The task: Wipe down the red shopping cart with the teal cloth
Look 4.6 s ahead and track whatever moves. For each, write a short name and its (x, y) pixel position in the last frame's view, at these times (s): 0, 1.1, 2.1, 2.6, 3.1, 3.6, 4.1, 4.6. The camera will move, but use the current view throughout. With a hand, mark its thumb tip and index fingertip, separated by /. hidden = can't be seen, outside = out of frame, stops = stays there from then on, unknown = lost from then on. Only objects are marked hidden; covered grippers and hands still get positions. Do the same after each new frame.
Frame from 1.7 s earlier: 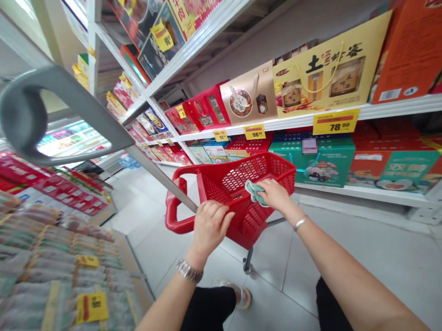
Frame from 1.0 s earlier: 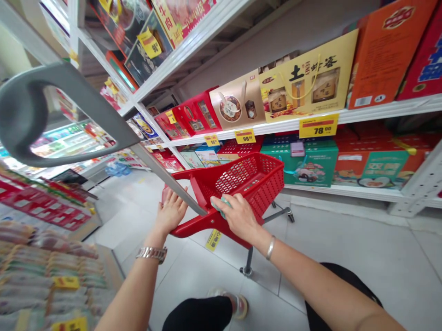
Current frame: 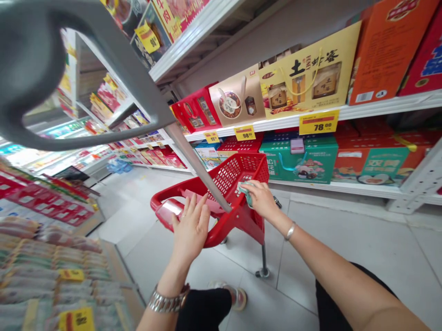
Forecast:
red shopping cart: (224, 198) (217, 193) (240, 196) (231, 197) (233, 185) (249, 196) (257, 190) (253, 196)
teal cloth: (244, 192) (233, 205) (281, 168) (248, 192) (266, 185) (287, 169) (237, 218) (281, 171)
left hand: (204, 206)/(207, 196) (185, 187)/(188, 193) (236, 200)/(238, 196) (205, 186)/(210, 186) (230, 187)/(232, 186) (212, 206)/(210, 197) (215, 223)/(218, 215) (223, 227)/(224, 224)
right hand: (249, 192)/(237, 189) (242, 207)/(224, 201) (272, 179)/(257, 170) (246, 208)/(232, 205) (252, 204)/(241, 199) (287, 171)/(280, 167) (236, 228)/(228, 225) (280, 178)/(273, 172)

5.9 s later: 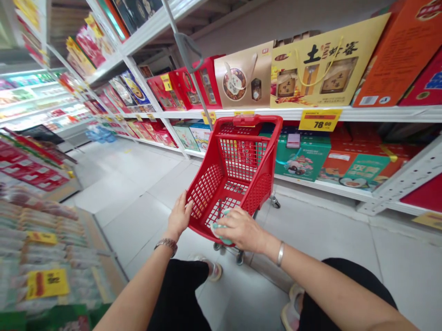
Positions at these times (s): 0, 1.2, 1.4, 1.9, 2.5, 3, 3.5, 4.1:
red shopping cart: (235, 179) (240, 179) (241, 175) (242, 179) (246, 180) (248, 175) (246, 174) (245, 177)
teal cloth: (221, 230) (271, 200) (274, 204) (276, 202) (308, 182) (292, 189) (223, 180) (298, 179)
left hand: (190, 201)/(186, 191) (228, 211)/(215, 198) (249, 214)/(229, 198) (258, 227)/(251, 201) (213, 157)/(207, 146) (219, 161)/(211, 153) (219, 163)/(210, 154) (226, 165)/(213, 160)
right hand: (223, 235)/(215, 235) (270, 198)/(263, 196) (262, 205)/(256, 204) (277, 198)/(272, 198) (310, 183)/(303, 180) (292, 188)/(288, 186) (225, 188)/(219, 179) (304, 175)/(299, 171)

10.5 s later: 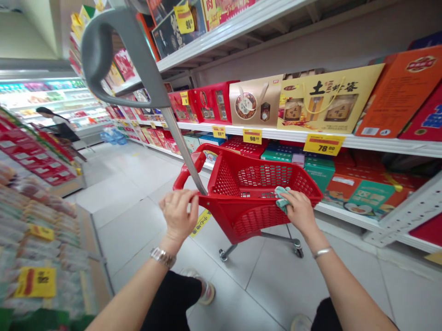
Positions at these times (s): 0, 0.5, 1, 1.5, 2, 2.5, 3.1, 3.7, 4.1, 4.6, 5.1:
red shopping cart: (249, 195) (247, 194) (241, 192) (235, 197) (236, 199) (237, 195) (237, 194) (239, 199) (233, 195) (221, 197) (216, 201)
teal cloth: (282, 199) (274, 203) (272, 195) (247, 203) (304, 196) (247, 202) (244, 206) (296, 208) (268, 219) (239, 237) (253, 221)
left hand: (196, 193)/(198, 190) (231, 184)/(221, 170) (234, 190)/(225, 178) (232, 200)/(220, 194) (233, 199)/(219, 193) (230, 192)/(222, 193) (228, 190)/(221, 187) (229, 191)/(220, 190) (213, 191)/(211, 190) (221, 201)/(216, 203) (217, 205)/(210, 209)
right hand: (289, 202)/(278, 194) (284, 207)/(272, 200) (278, 203)/(266, 195) (253, 206)/(242, 199) (311, 206)/(299, 198) (246, 206)/(237, 200) (243, 207)/(248, 206) (296, 206)/(291, 204) (268, 220)/(272, 221) (243, 241)/(241, 236) (255, 228)/(248, 222)

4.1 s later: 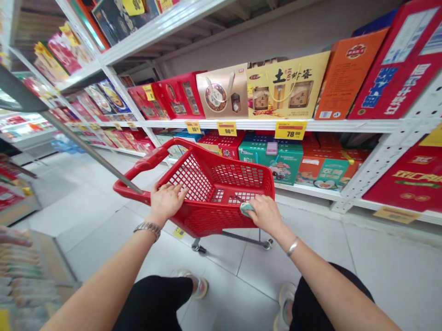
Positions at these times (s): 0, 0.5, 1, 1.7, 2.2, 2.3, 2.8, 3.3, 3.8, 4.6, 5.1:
red shopping cart: (211, 191) (199, 195) (194, 200) (193, 204) (198, 196) (198, 195) (196, 195) (203, 189) (213, 188) (225, 189) (230, 194)
teal cloth: (247, 209) (220, 231) (233, 213) (223, 224) (230, 213) (227, 217) (208, 242) (214, 229) (212, 208) (219, 207) (255, 178)
left hand: (189, 190)/(188, 189) (199, 199)/(195, 202) (196, 204)/(190, 209) (177, 209)/(178, 201) (184, 199)/(186, 194) (195, 206)/(194, 200) (187, 228)/(185, 223) (192, 221)/(193, 217) (178, 215)/(181, 202) (184, 214)/(183, 206) (188, 210)/(190, 205)
right hand: (246, 209)/(250, 210) (224, 234)/(222, 230) (235, 219)/(228, 215) (226, 227)/(221, 224) (233, 214)/(228, 213) (229, 217)/(226, 215) (211, 239)/(210, 242) (219, 226)/(211, 230) (217, 210)/(209, 211) (223, 206)/(218, 205) (266, 182)/(253, 178)

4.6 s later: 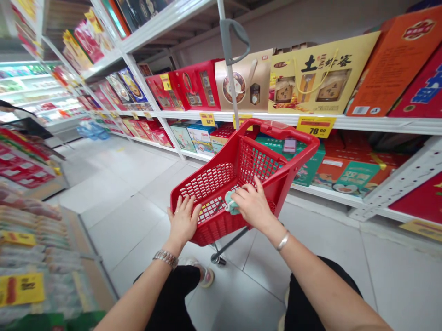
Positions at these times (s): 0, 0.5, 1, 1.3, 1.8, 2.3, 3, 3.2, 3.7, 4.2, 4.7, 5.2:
red shopping cart: (238, 184) (242, 189) (245, 185) (245, 184) (244, 185) (245, 185) (246, 183) (244, 183) (238, 177) (235, 181) (229, 178) (227, 176)
teal cloth: (232, 202) (272, 176) (258, 192) (241, 200) (284, 164) (273, 174) (228, 202) (255, 182) (233, 208) (241, 211) (260, 196) (251, 208)
left hand: (196, 206)/(194, 197) (200, 202)/(201, 197) (207, 202)/(208, 198) (207, 203)/(208, 200) (206, 205)/(207, 202) (209, 205)/(209, 203) (206, 200)/(208, 201) (209, 198)/(211, 200) (209, 202)/(203, 197) (216, 205)/(216, 197) (220, 197)/(219, 195) (228, 195)/(225, 196)
right hand: (236, 201)/(231, 200) (285, 181)/(270, 175) (250, 195)/(245, 197) (239, 201)/(238, 201) (296, 171)/(281, 166) (271, 180)/(263, 174) (236, 206)/(225, 202) (258, 189)/(248, 183) (227, 223)/(216, 218) (243, 218)/(235, 220) (254, 202)/(248, 203) (245, 213)/(238, 212)

